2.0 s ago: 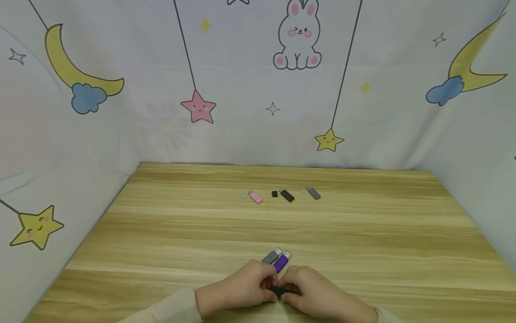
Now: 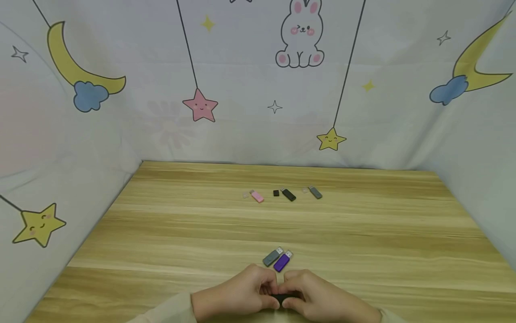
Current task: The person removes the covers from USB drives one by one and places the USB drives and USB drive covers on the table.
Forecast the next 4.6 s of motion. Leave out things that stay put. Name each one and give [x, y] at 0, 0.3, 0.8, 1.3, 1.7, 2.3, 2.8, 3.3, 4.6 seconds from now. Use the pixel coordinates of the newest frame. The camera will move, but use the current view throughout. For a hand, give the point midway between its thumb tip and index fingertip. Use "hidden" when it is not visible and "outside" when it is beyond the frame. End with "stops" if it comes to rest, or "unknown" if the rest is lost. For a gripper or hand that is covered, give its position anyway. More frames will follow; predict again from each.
black USB drive: [288, 296] [289, 298] [288, 293] [286, 273] [286, 251] [280, 225] [273, 212] [268, 208] [265, 213]
black USB cover: [274, 296] [274, 297] [271, 291] [268, 271] [260, 249] [253, 227] [251, 214] [250, 208] [250, 214]
left hand: [273, 300] [273, 301] [271, 295] [267, 275] [259, 253] [252, 230] [250, 216] [248, 209] [247, 213]
right hand: [271, 298] [272, 300] [273, 294] [273, 274] [273, 252] [271, 226] [266, 213] [262, 206] [260, 211]

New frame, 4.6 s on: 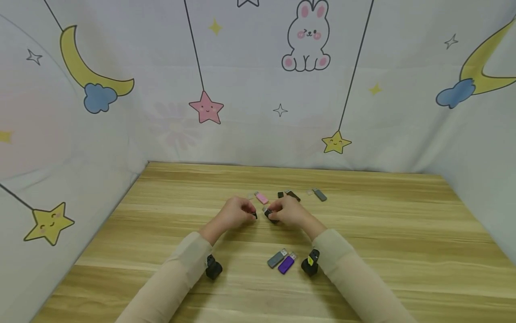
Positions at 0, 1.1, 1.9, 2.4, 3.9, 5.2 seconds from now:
left hand: [251, 214] [252, 217] [252, 216] [252, 214] [277, 244] [283, 258]
right hand: [265, 213] [264, 216] [266, 216] [267, 216] [283, 239] [286, 256]

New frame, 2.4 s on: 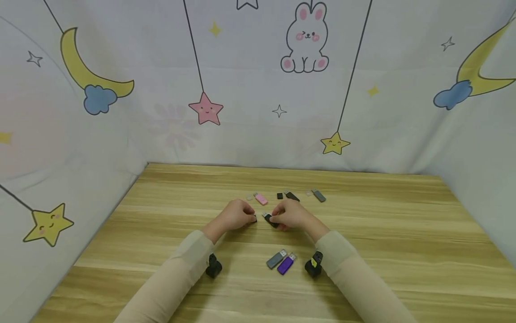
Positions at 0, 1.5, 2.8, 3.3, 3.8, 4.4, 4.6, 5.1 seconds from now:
purple USB drive: [286, 264] [286, 264] [288, 263] [290, 261] [289, 259] [289, 257] [289, 255] [291, 248]
clear USB cover: [293, 256] [293, 256] [290, 253] [286, 251] hidden hidden hidden [285, 242]
left hand: [252, 215] [276, 244] [282, 258] [285, 257] [285, 258] [283, 255] [282, 254] [285, 245]
right hand: [266, 217] [282, 240] [285, 257] [285, 256] [283, 254] [282, 254] [282, 256] [287, 248]

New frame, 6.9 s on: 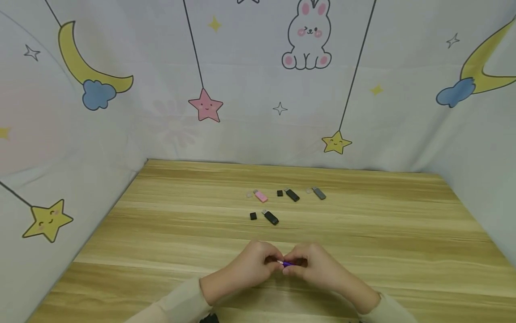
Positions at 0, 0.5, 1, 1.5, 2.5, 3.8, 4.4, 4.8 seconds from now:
purple USB drive: [288, 264] [289, 263] [290, 264] [290, 263] [302, 236] [306, 199] stops
clear USB cover: [279, 261] [279, 261] [280, 261] [279, 260] [281, 236] [285, 192] stops
left hand: [279, 263] [280, 263] [280, 264] [280, 262] [278, 236] [282, 195] stops
right hand: [276, 266] [276, 266] [277, 265] [278, 264] [293, 237] [296, 200] [297, 196] [297, 195]

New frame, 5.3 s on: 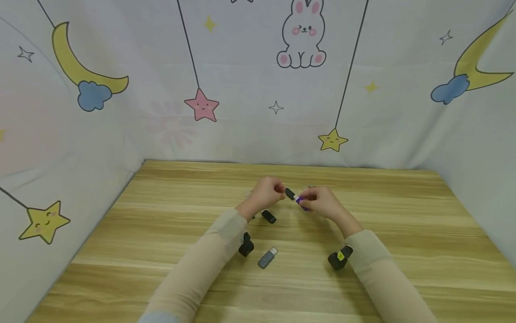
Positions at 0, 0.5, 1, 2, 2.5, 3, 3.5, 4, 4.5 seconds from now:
clear USB cover: [285, 194] [286, 201] [286, 204] stops
left hand: [281, 194] [282, 201] [281, 204] [281, 205] [281, 204] [281, 204] [282, 198] [279, 198] [276, 210]
right hand: [294, 200] [294, 204] [292, 206] [292, 206] [292, 206] [293, 206] [297, 200] [298, 200] [291, 215]

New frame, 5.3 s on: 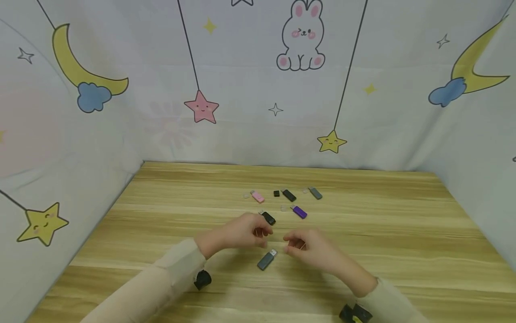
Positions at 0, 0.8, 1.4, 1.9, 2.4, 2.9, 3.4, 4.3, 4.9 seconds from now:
gray USB drive with clear cover: [267, 259] [267, 259] [268, 258] [270, 258] [270, 256] [271, 258] [272, 258] [276, 258] [281, 263]
left hand: [265, 238] [262, 251] [265, 255] [266, 256] [267, 257] [265, 256] [264, 257] [269, 260] [276, 266]
right hand: [278, 243] [272, 255] [269, 256] [267, 257] [266, 261] [266, 261] [268, 261] [273, 255] [273, 265]

